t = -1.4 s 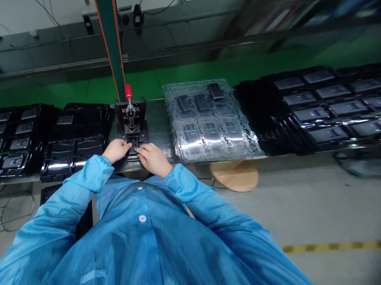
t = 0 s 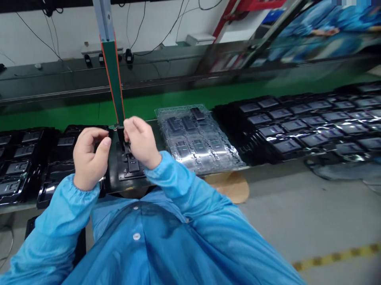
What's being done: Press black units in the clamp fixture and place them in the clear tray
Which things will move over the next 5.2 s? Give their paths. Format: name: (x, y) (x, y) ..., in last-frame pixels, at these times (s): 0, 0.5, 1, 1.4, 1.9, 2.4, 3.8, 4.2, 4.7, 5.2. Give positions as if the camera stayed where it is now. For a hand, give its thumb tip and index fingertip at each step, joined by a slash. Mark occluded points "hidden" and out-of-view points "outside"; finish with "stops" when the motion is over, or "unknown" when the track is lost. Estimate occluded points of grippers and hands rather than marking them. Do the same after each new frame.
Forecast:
black rectangular unit: (133, 163) (133, 163) (133, 163) (133, 163) (133, 162) (138, 166) (185, 117) stops
red clamp lever handle: (127, 127) (128, 124) (128, 121) (128, 120) stops
left hand: (111, 140)/(112, 136) (145, 155)/(149, 156) (138, 153)/(143, 151) (129, 164)/(127, 163) (132, 161)/(129, 167) (137, 164)/(133, 170) (111, 176)/(111, 175) (68, 146)/(70, 138) (67, 147)/(69, 137) (66, 147)/(67, 140)

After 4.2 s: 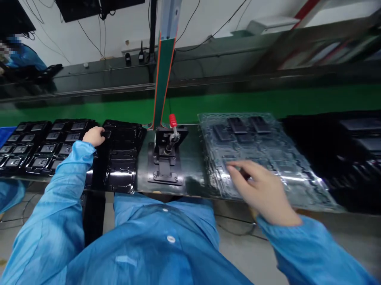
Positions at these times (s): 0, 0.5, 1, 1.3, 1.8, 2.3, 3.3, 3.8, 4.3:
black rectangular unit: (106, 134) (104, 134) (104, 135) (103, 137) (106, 139) (153, 171) (165, 170) stops
left hand: (104, 139)/(106, 132) (102, 140)/(105, 131) (102, 140)/(103, 133) (101, 143)/(104, 134) (105, 145)/(104, 137) (150, 177)/(148, 167) (164, 175)/(161, 169) (164, 176)/(161, 163) (161, 176)/(160, 168)
right hand: (229, 167)/(225, 165) (223, 192)/(221, 191) (206, 195)/(203, 195) (193, 199)/(190, 200) (169, 198)/(165, 196) (156, 195)/(152, 179) (169, 178)/(167, 166) (169, 178)/(167, 166) (187, 138)/(186, 129)

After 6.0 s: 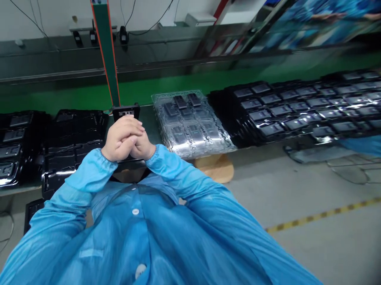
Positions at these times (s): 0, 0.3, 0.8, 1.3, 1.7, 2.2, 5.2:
black rectangular unit: hidden (130, 147) (129, 146) (129, 147) (150, 146) (168, 102) (168, 105)
red clamp lever handle: hidden (127, 88) (125, 100) stops
left hand: (135, 140)/(141, 136) (119, 133)/(119, 130) (127, 147)/(124, 150) (129, 148)/(125, 153) (140, 160)/(138, 158) (102, 192)/(102, 193) unknown

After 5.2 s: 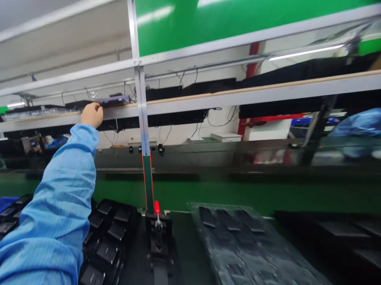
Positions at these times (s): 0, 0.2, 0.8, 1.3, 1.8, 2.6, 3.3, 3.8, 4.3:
black rectangular unit: (92, 276) (92, 276) (92, 276) (92, 276) (92, 276) (108, 266) (107, 265) (122, 263) (148, 283)
left hand: (102, 108)/(101, 109) (108, 129)/(107, 133) (64, 282)/(59, 283) (65, 262)/(56, 262) (80, 269)/(72, 279) (100, 284)/(109, 263) (103, 269)/(102, 266) (122, 268)/(115, 268) outside

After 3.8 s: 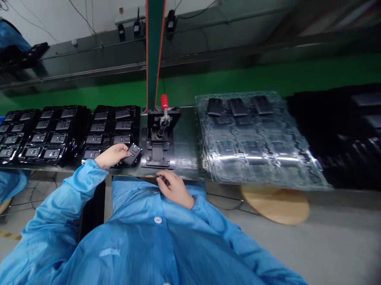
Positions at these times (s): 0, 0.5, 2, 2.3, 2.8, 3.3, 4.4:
black rectangular unit: (132, 154) (156, 159) (159, 153) (159, 153) (158, 153) (163, 153) hidden
left hand: (132, 154)/(127, 154) (152, 158)/(147, 162) (158, 161)/(153, 158) (157, 160)/(153, 157) (156, 160)/(153, 156) (146, 177)/(150, 173) (183, 155)/(187, 155)
right hand: (159, 178)/(156, 176) (154, 173)/(154, 161) (162, 163)/(158, 152) (162, 163)/(160, 152) (162, 162)/(160, 152) (200, 124)/(194, 113) unknown

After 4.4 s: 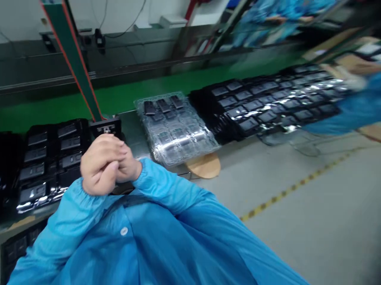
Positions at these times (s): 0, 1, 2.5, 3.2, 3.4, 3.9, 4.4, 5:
black rectangular unit: hidden hidden (116, 163) (161, 157) (202, 133) (195, 132) stops
left hand: (121, 161)/(127, 158) (117, 172)/(121, 164) (115, 164)/(111, 168) (128, 189)/(125, 182) (124, 195)/(121, 190) (114, 196)/(112, 191) (70, 167)/(69, 162) (70, 164)/(72, 152)

